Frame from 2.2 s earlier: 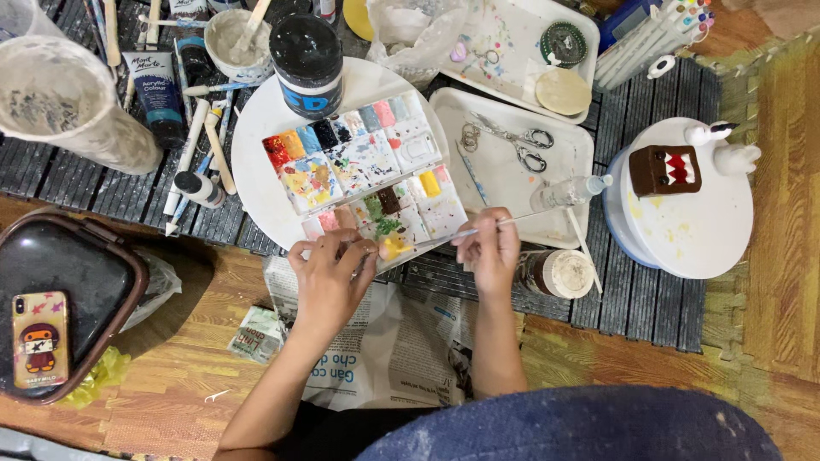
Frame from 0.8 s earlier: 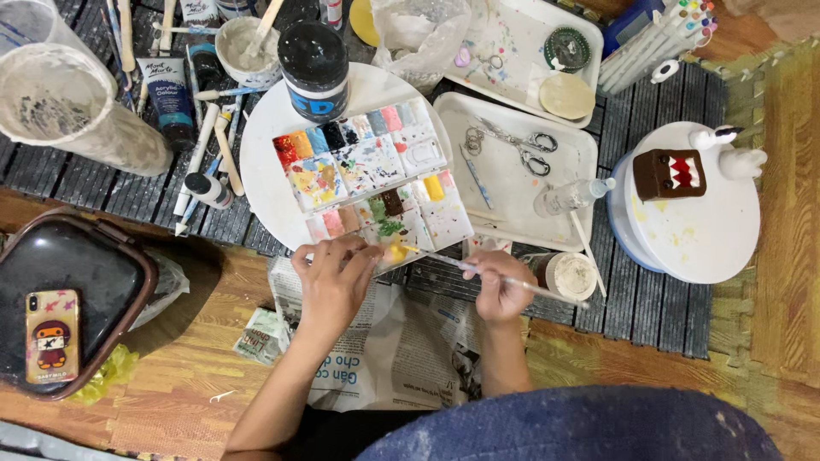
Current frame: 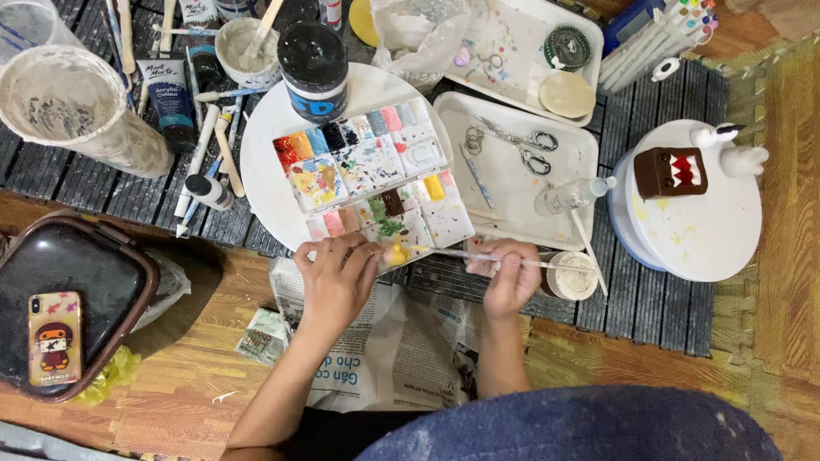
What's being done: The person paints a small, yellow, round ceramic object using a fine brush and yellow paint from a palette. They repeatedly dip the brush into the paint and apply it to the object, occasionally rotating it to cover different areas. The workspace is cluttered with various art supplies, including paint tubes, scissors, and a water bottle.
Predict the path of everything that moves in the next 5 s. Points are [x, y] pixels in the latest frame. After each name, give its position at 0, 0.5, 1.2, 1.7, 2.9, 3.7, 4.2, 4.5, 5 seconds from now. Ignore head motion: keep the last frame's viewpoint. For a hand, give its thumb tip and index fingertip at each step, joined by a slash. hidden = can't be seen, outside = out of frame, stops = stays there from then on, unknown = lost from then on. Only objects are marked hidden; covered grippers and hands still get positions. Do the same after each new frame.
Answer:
fine paintbrush: [502, 259] [485, 240] [502, 258] [504, 263] [524, 277] [515, 281] [511, 269] [507, 252] [502, 250]
small yellow ceramic charm: [396, 255] [398, 249] [395, 248] [394, 248] [410, 243] [411, 239] [412, 226] stops
left hand: [375, 261]/[375, 249] [376, 259]/[374, 250] [375, 260]/[372, 249] [377, 262]/[373, 251] [398, 251]/[392, 241] [410, 235]/[403, 225] [408, 224]/[394, 222] [406, 225]/[395, 219] [403, 224]/[398, 216]
right hand: [508, 253]/[493, 251] [499, 234]/[485, 236] [500, 248]/[488, 246] [507, 259]/[494, 258] [524, 272]/[515, 269] [506, 276]/[501, 270] [512, 262]/[504, 260] [507, 244]/[499, 246] [511, 243]/[501, 244]

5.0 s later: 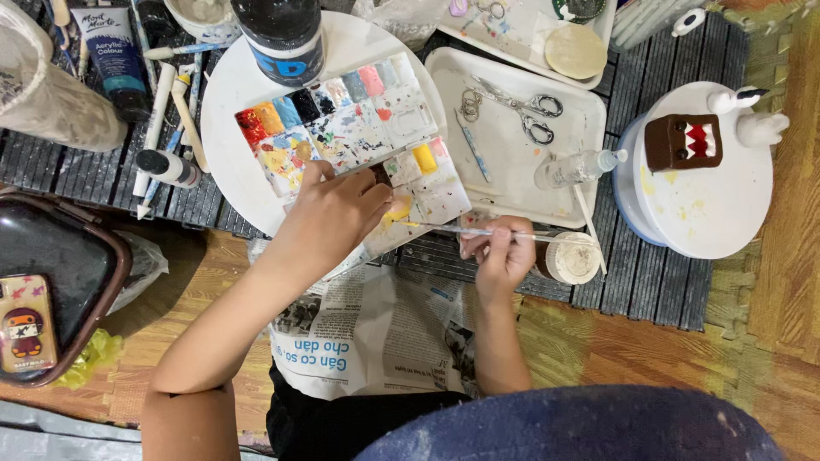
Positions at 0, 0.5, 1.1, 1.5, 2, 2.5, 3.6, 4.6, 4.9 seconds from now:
fine paintbrush: [495, 233] [498, 222] [498, 215] [500, 208] [499, 202] [493, 212] [493, 192] [492, 210] [496, 209]
left hand: [386, 209]/[381, 200] [374, 205]/[377, 198] [376, 205]/[380, 197] [371, 204]/[375, 195] [371, 204]/[375, 193] [363, 208]/[363, 197] [359, 210]/[362, 196] [363, 214]/[365, 200] [364, 214]/[366, 203]
right hand: [504, 226]/[494, 226] [512, 213]/[500, 217] [508, 206]/[497, 211] [506, 201]/[494, 204] [512, 195]/[498, 198] [477, 200]/[474, 194] [492, 185]/[479, 189] [493, 202]/[482, 204] [514, 201]/[499, 203]

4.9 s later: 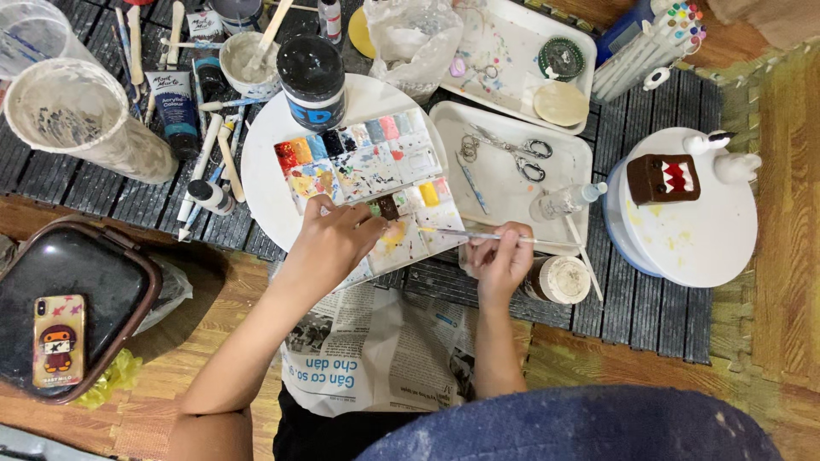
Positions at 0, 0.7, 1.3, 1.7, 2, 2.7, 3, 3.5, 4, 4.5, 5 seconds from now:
fine paintbrush: [497, 237] [503, 241] [471, 237] [475, 230] [470, 237] [504, 238] [502, 232] [502, 236] [508, 229] [496, 227] [517, 243]
small yellow ceramic charm: [392, 234] [385, 247] [387, 246] [388, 247] [388, 250] [386, 252] [388, 251] [385, 258] [379, 247] [377, 241] [376, 239]
left hand: [378, 237]/[379, 227] [355, 253]/[366, 245] [338, 255]/[338, 241] [335, 259]/[336, 247] [338, 259]/[337, 247] [365, 266]/[359, 251] [365, 262]/[362, 249] [360, 252]/[371, 240] [371, 244]/[368, 231] [366, 239]/[364, 226] [365, 236]/[360, 224]
right hand: [513, 229]/[499, 232] [520, 233]/[506, 238] [481, 228]/[469, 233] [481, 221]/[471, 228] [484, 225]/[473, 231] [509, 241]/[507, 235] [506, 240]/[505, 233] [498, 238]/[497, 233] [510, 225]/[507, 221] [487, 218]/[481, 213] [510, 233]/[497, 235]

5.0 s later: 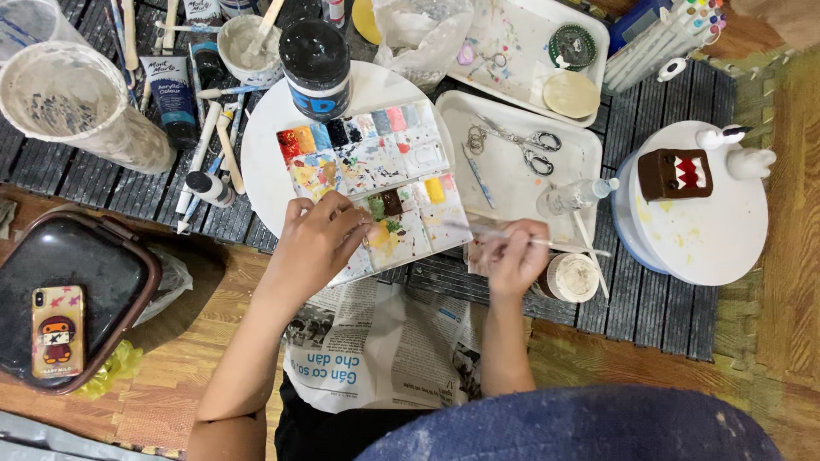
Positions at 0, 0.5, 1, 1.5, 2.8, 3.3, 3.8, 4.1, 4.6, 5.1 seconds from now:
fine paintbrush: [523, 239] [476, 231] [468, 242] [468, 233] [469, 240] [468, 247] [474, 242] [471, 250] [467, 265] [467, 262]
left hand: [368, 233]/[363, 221] [368, 231]/[365, 220] [372, 232]/[366, 223] [372, 232]/[365, 222] [368, 233]/[364, 223] [366, 231]/[363, 223] [367, 233]/[363, 224] [362, 235]/[356, 226] [352, 240]/[352, 229] [359, 246]/[357, 236]
right hand: [515, 229]/[503, 231] [483, 226]/[474, 225] [471, 232]/[461, 233] [471, 227]/[463, 227] [475, 233]/[466, 233] [460, 241]/[454, 242] [467, 234]/[460, 236] [465, 242]/[458, 241] [465, 262]/[454, 254] [468, 261]/[453, 256]

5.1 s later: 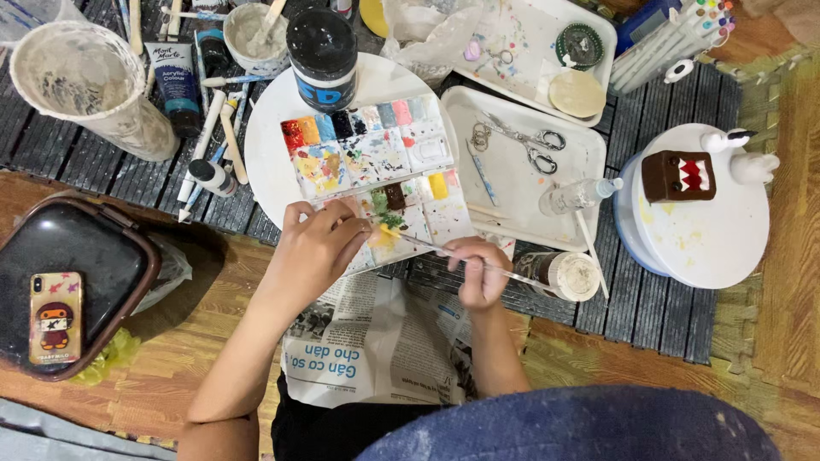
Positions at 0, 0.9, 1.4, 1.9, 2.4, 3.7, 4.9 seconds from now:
fine paintbrush: [471, 260] [486, 263] [488, 259] [474, 272] [480, 254] [477, 262] [462, 306]
left hand: [365, 241]/[363, 231] [363, 239]/[361, 229] [364, 238]/[361, 228] [363, 240]/[359, 228] [363, 244]/[362, 233] [346, 257]/[367, 238] [362, 252]/[375, 237]
right hand: [473, 259]/[458, 254] [482, 262]/[466, 253] [487, 252]/[471, 252] [465, 265]/[452, 260] [488, 249]/[474, 247] [486, 255]/[472, 257] [454, 299]/[451, 287]

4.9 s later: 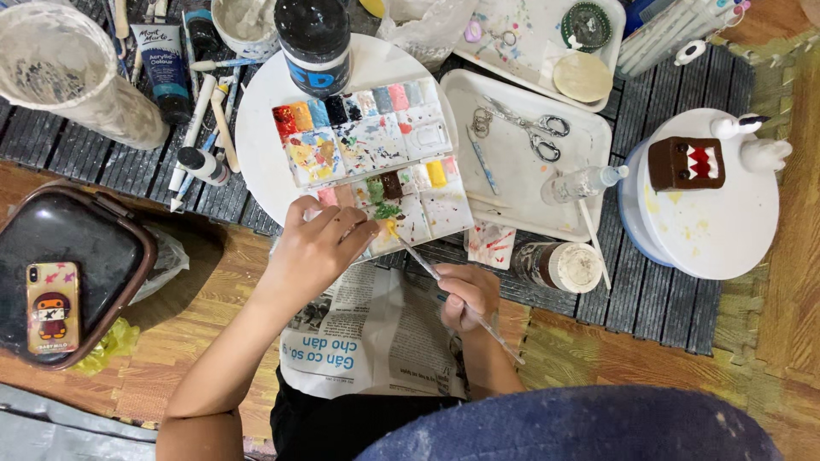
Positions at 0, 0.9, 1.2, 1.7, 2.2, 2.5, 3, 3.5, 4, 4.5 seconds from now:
fine paintbrush: [459, 298] [493, 280] [476, 276] [474, 269] [477, 266] [505, 226] [501, 220] [502, 220] [467, 237] [465, 233]
left hand: [357, 241]/[370, 226] [350, 245]/[368, 231] [347, 262]/[369, 248] [344, 257]/[367, 240] [343, 260]/[362, 244] [339, 257]/[357, 238] [340, 249]/[360, 232] [338, 244]/[358, 228] [343, 247]/[360, 232] [343, 249]/[360, 234]
right hand: [450, 291]/[448, 279] [495, 271]/[479, 268] [476, 265]/[465, 261] [476, 258]/[462, 257] [473, 250]/[461, 249] [496, 211]/[492, 206] [493, 200]/[485, 197] [504, 208]/[492, 206] [473, 227]/[456, 235] [472, 222]/[455, 231]

